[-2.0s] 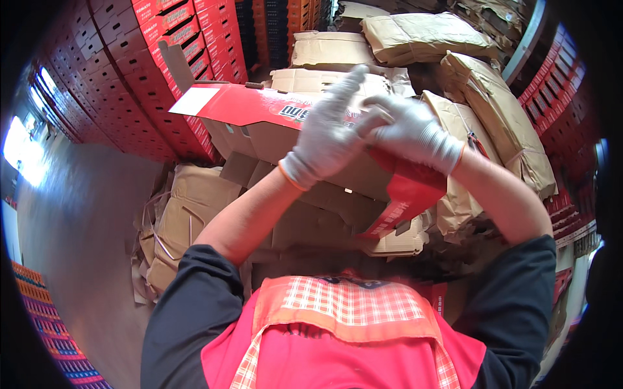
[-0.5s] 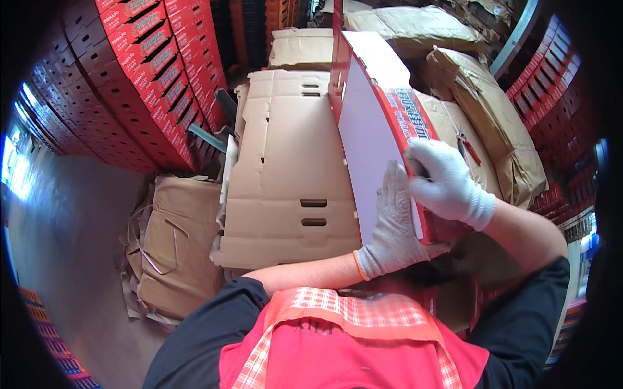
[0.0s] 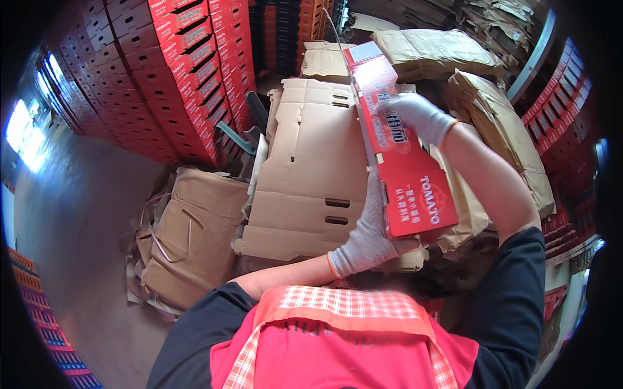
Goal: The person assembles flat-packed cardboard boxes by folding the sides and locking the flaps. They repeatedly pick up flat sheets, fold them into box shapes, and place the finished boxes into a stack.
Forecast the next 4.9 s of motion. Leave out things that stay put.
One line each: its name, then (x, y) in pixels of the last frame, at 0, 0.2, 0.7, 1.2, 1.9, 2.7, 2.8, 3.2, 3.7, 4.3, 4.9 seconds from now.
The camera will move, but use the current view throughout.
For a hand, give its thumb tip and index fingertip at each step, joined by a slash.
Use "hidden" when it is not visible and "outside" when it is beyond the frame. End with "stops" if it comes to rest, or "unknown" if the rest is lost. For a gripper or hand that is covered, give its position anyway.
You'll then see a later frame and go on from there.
red cardboard tomato box: (397, 146) (338, 132) (337, 197) (344, 203) (339, 197) (311, 172) (312, 172) (319, 167) (320, 165) (364, 162) (409, 158)
left hand: (415, 244)/(384, 169) (387, 273)/(390, 229) (266, 212)/(293, 197) (300, 253)/(313, 229) (286, 213)/(284, 196) (398, 234)/(396, 174) (411, 203)/(394, 137) (412, 201)/(398, 157) (391, 110)/(373, 76) (374, 243)/(381, 171) (450, 241)/(422, 156)
right hand: (374, 98)/(374, 96) (353, 147)/(356, 133) (398, 249)/(383, 224) (405, 241)/(409, 226) (402, 220)/(402, 202) (400, 106)/(413, 89) (408, 109)/(422, 92) (425, 138)/(434, 147) (371, 150)/(367, 120) (393, 196)/(389, 193) (432, 191)/(438, 178)

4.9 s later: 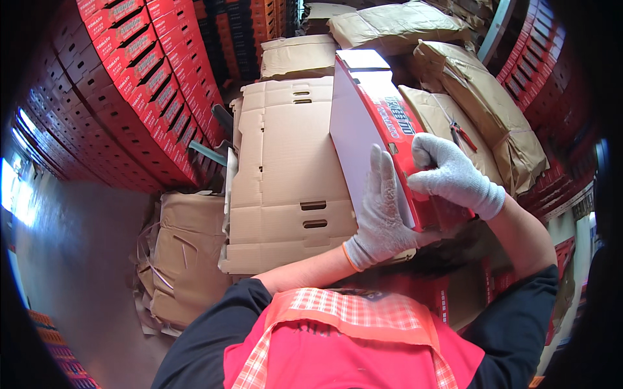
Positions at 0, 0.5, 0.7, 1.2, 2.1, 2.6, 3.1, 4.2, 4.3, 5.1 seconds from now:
red cardboard tomato box: (385, 141) (354, 141) (305, 163) (355, 199) (464, 294) (453, 294) stops
red cardboard tomato box: (292, 170) (292, 170) (292, 170) (292, 170) (292, 170) (292, 170) (303, 167) (329, 166) (331, 165) (322, 165)
left hand: (435, 229)/(384, 148) (380, 241)/(359, 189) (272, 251)/(260, 220) (252, 248)/(254, 226) (418, 326)/(424, 320) (352, 275)/(364, 254) (240, 178)/(233, 176) (268, 208)/(262, 203) (267, 201)/(259, 198) (262, 208)/(253, 192)
right hand: (403, 183)/(409, 166) (295, 175)/(289, 154) (303, 209)/(295, 168) (355, 282)/(365, 243) (437, 322)/(459, 309) (420, 302)/(427, 288) (374, 179)/(397, 172) (370, 193)/(370, 184) (372, 188)/(373, 180) (369, 194)/(375, 169)

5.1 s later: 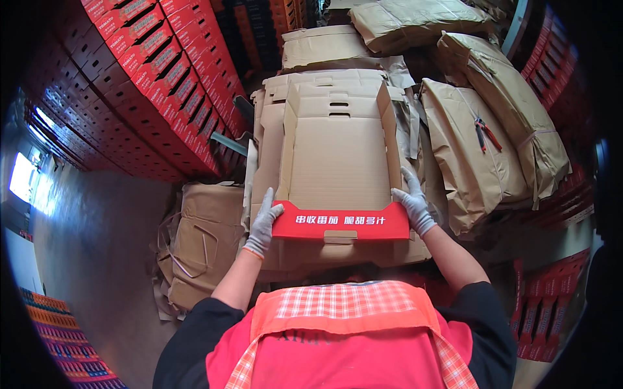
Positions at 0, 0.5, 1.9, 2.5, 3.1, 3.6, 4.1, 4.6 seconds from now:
red cardboard tomato box: (339, 163) (360, 135) (308, 158) (323, 155) (374, 117) (380, 128) (341, 127) (337, 189)
left hand: (281, 202)/(273, 186) (336, 229)/(348, 226) (371, 162)/(328, 84) (297, 274)/(258, 210) (437, 212)/(401, 146) (438, 231)/(407, 159) (390, 256)/(357, 191) (256, 220)/(271, 201)
right hand: (390, 191)/(397, 165) (404, 150)/(383, 92) (338, 121)/(338, 105) (398, 156)/(390, 156) (414, 169)/(421, 142) (358, 163)/(355, 147) (316, 122)/(324, 118) (406, 231)/(384, 215)

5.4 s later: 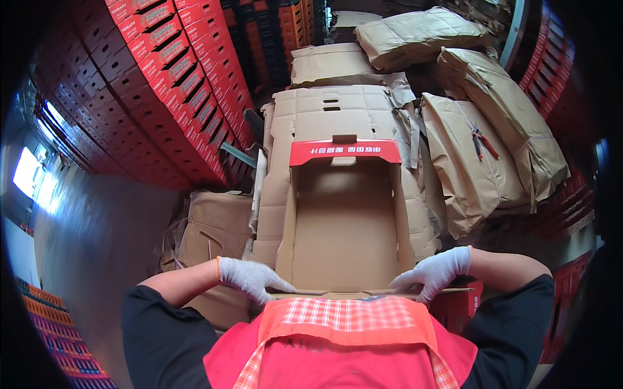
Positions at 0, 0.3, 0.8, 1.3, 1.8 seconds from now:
red cardboard tomato box: (346, 224) (342, 198) (366, 156) (297, 192) (290, 185)
left hand: (277, 306)/(296, 291) (280, 230)/(278, 205) (306, 224)/(313, 219) (357, 257)/(344, 202) (375, 202)/(345, 144)
right hand: (410, 310)/(391, 290) (396, 238)/(397, 206) (425, 163)/(416, 134) (341, 107)/(349, 85) (364, 127)/(380, 133)

